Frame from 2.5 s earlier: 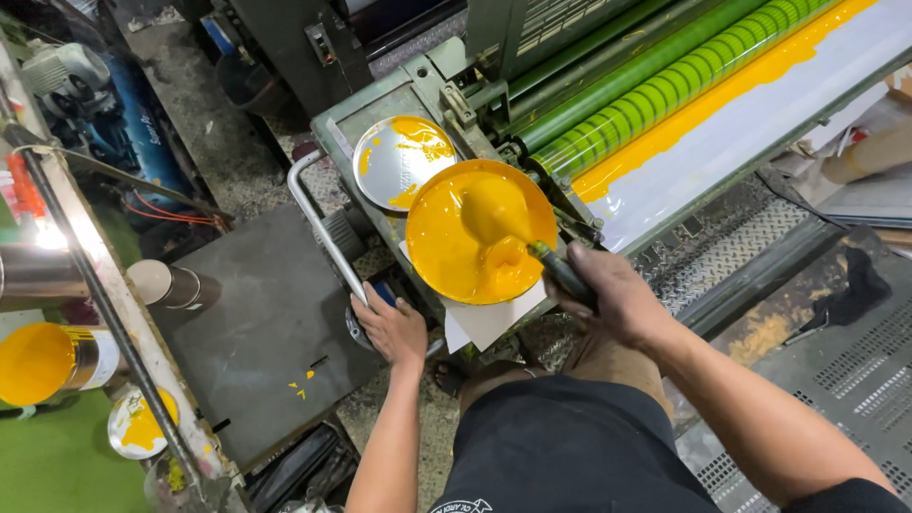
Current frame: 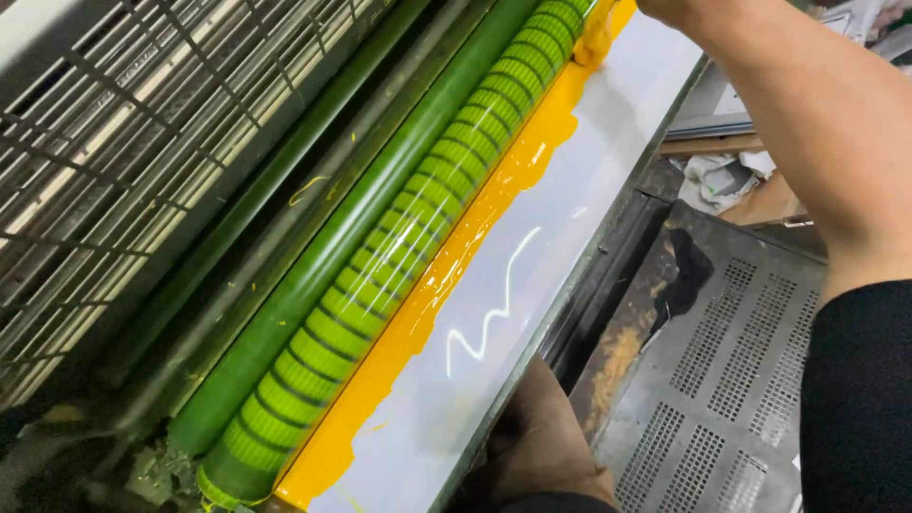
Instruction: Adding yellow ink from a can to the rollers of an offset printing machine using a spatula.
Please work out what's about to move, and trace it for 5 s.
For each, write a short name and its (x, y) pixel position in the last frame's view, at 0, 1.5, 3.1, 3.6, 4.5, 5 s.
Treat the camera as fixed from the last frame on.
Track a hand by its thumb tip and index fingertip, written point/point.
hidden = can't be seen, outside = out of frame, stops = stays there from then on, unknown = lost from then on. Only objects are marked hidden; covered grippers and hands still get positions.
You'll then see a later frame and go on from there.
ink spatula with dark handle: hidden (541, 84) hidden (564, 110) (445, 217) (374, 297)

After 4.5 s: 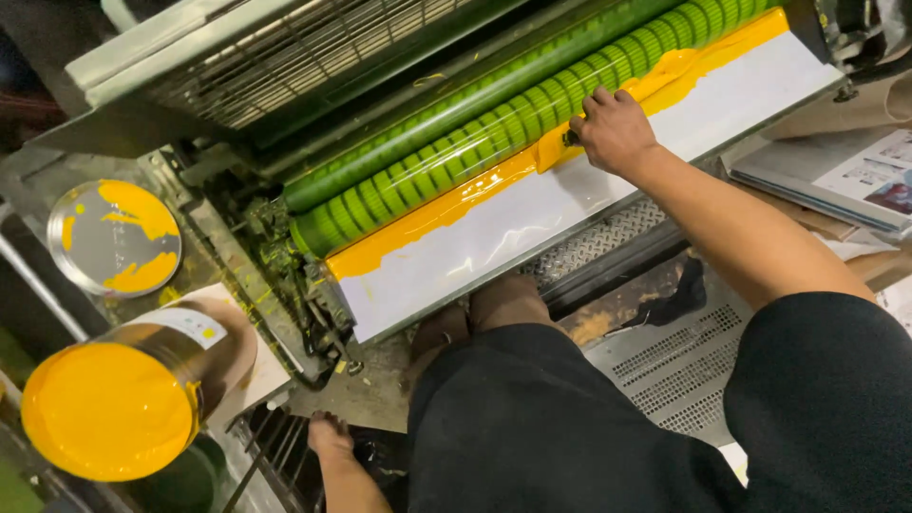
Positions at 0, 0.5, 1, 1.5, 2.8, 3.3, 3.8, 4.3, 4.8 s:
ink spatula with dark handle: (567, 140) (483, 174) (441, 179) (432, 208) (437, 145) (574, 139) (818, 49) (788, 25) (707, 38)
left hand: (317, 414)/(324, 411) (338, 414)/(329, 410) (335, 416)/(324, 417) (369, 449)/(368, 448) (369, 423)/(362, 421) (404, 398)/(394, 399) (410, 366)/(398, 363) (411, 397)/(401, 397) (422, 370)/(409, 371)
right hand: (588, 136)/(587, 129) (494, 173)/(498, 162) (451, 180)/(459, 170) (439, 211)/(452, 199) (444, 150)/(462, 120) (590, 141)/(600, 132) (845, 46)/(847, 47) (805, 12)/(812, 16) (713, 17)/(713, 17)

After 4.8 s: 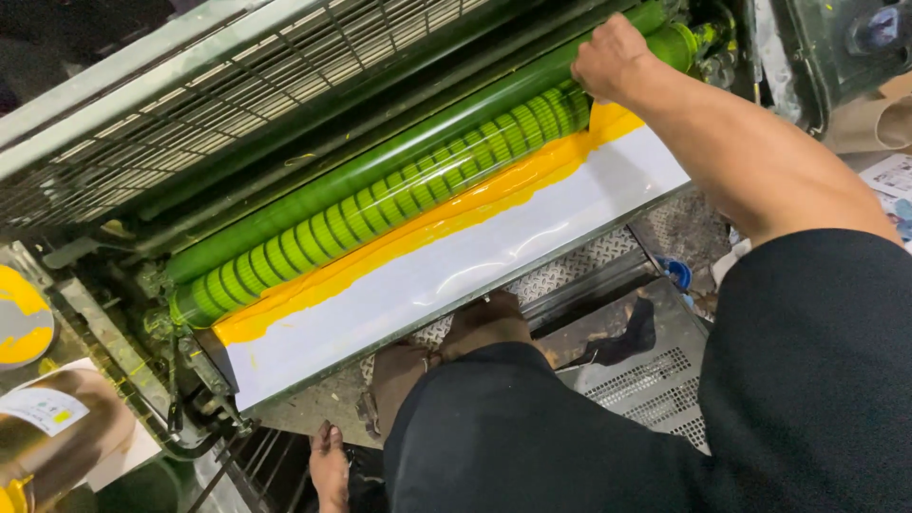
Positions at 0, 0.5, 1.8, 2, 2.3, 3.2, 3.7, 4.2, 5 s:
ink spatula with dark handle: (598, 107) (480, 167) (18, 414) (49, 420) (106, 415) (31, 450) outside (26, 454) (145, 356)
left hand: (334, 427)/(326, 425) (346, 399)/(336, 393) (165, 461)/(140, 464) (168, 458)/(146, 460) (167, 458)/(145, 459) (182, 446)/(162, 446) (190, 450)/(169, 449) (199, 451)/(178, 449) (252, 426)/(237, 426)
right hand: (602, 87)/(604, 85) (494, 161)/(503, 155) (3, 412)/(4, 385) (36, 421)/(49, 392) (93, 416)/(135, 393) (43, 430)/(81, 456) (24, 460)/outside (41, 436)/(73, 463) (176, 359)/(156, 345)

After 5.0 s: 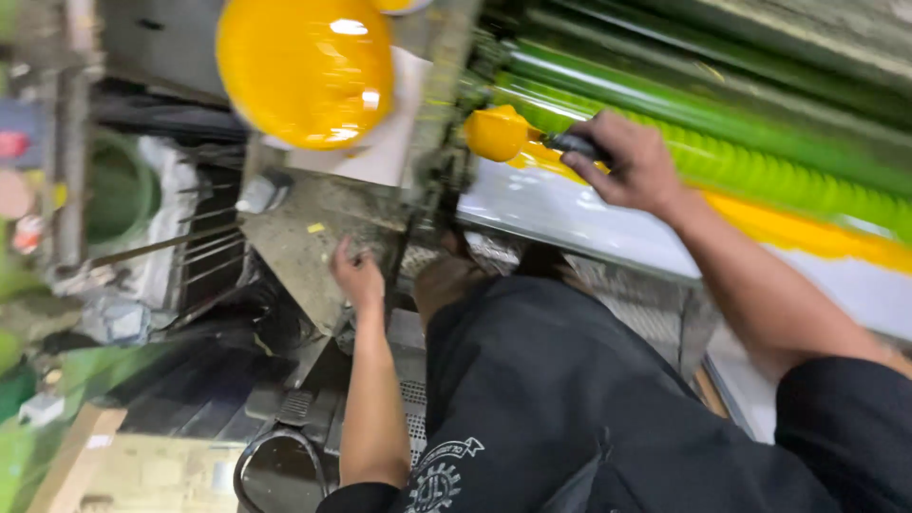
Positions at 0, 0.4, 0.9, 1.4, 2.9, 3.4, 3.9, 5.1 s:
ink spatula with dark handle: (542, 137) (652, 162) (690, 148) (650, 172) (602, 170) (575, 112) (625, 124) (273, 44)
left hand: (362, 250)/(345, 238) (392, 264)/(378, 253) (396, 273)/(380, 260) (400, 261)/(385, 247) (398, 267)/(382, 256) (381, 293)/(364, 287) (391, 275)/(374, 267) (369, 319)/(354, 314)
right hand: (568, 164)/(574, 139) (659, 170)/(669, 155) (699, 152)/(717, 143) (667, 175)/(672, 172) (619, 168)/(626, 163) (592, 107)/(601, 96) (644, 129)/(654, 122) (290, 23)/outside

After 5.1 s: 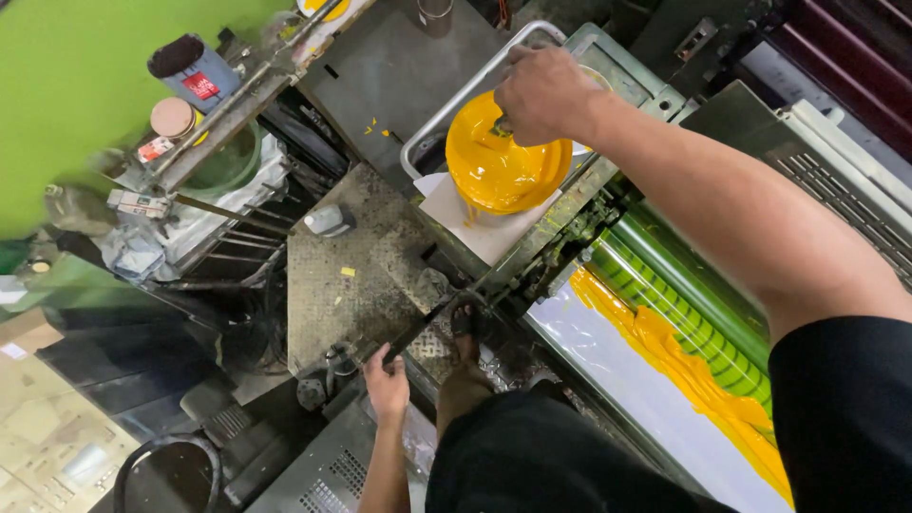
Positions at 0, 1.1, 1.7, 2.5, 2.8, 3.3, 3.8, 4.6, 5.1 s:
ink spatula with dark handle: (500, 130) (538, 170) (535, 167) (740, 372) (800, 462) (747, 419) (759, 456) (772, 467) (690, 349)
left hand: (397, 356)/(386, 344) (405, 353)/(394, 340) (405, 350)/(394, 337) (432, 326)/(423, 311) (441, 319)/(437, 303) (449, 322)/(448, 306) (457, 308)/(451, 292) (461, 312)/(455, 296) (442, 319)/(433, 305)
right hand: (522, 126)/(524, 109) (554, 188)/(567, 175) (556, 172)/(539, 200) (755, 391)/(764, 380) (815, 479)/(823, 466) (757, 432)/(776, 434) (776, 465)/(776, 447) (781, 469)/(781, 461) (701, 349)/(708, 351)

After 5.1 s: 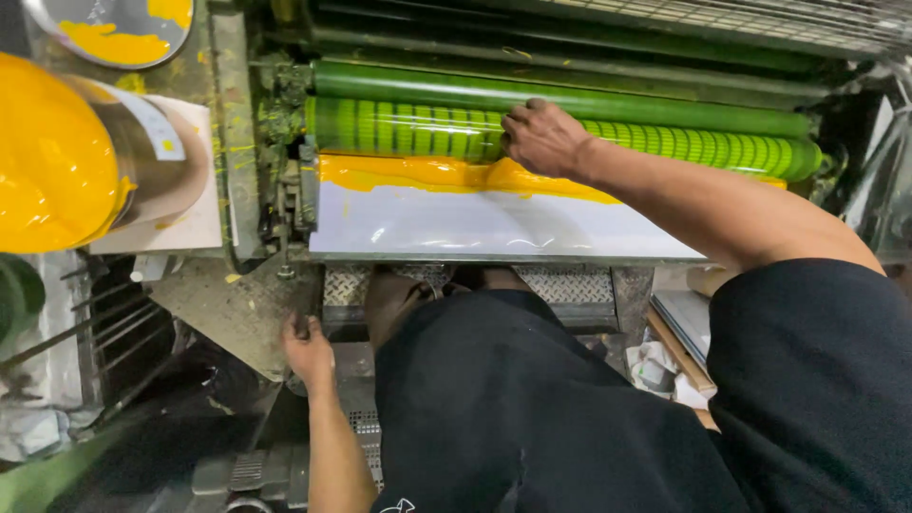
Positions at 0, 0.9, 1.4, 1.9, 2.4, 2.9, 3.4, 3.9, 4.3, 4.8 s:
ink spatula with dark handle: (507, 157) (581, 159) (729, 167) (807, 198) (746, 193) (645, 147) (644, 104) (560, 100) (544, 113) (242, 65)
left hand: (311, 317)/(293, 311) (305, 317)/(288, 311) (348, 294)/(332, 282) (363, 288)/(346, 280) (362, 305)/(352, 297) (337, 351)/(326, 350) (347, 356)/(338, 354) (353, 365)/(340, 360) (355, 356)/(342, 354) (341, 368)/(330, 364)
right hand: (514, 149)/(522, 143) (592, 147)/(596, 138) (735, 166)/(736, 154) (802, 203)/(801, 187) (730, 198)/(726, 192) (633, 148)/(640, 134) (638, 107)/(641, 89) (578, 99)/(550, 87) (559, 117)/(561, 104) (294, 82)/(284, 64)

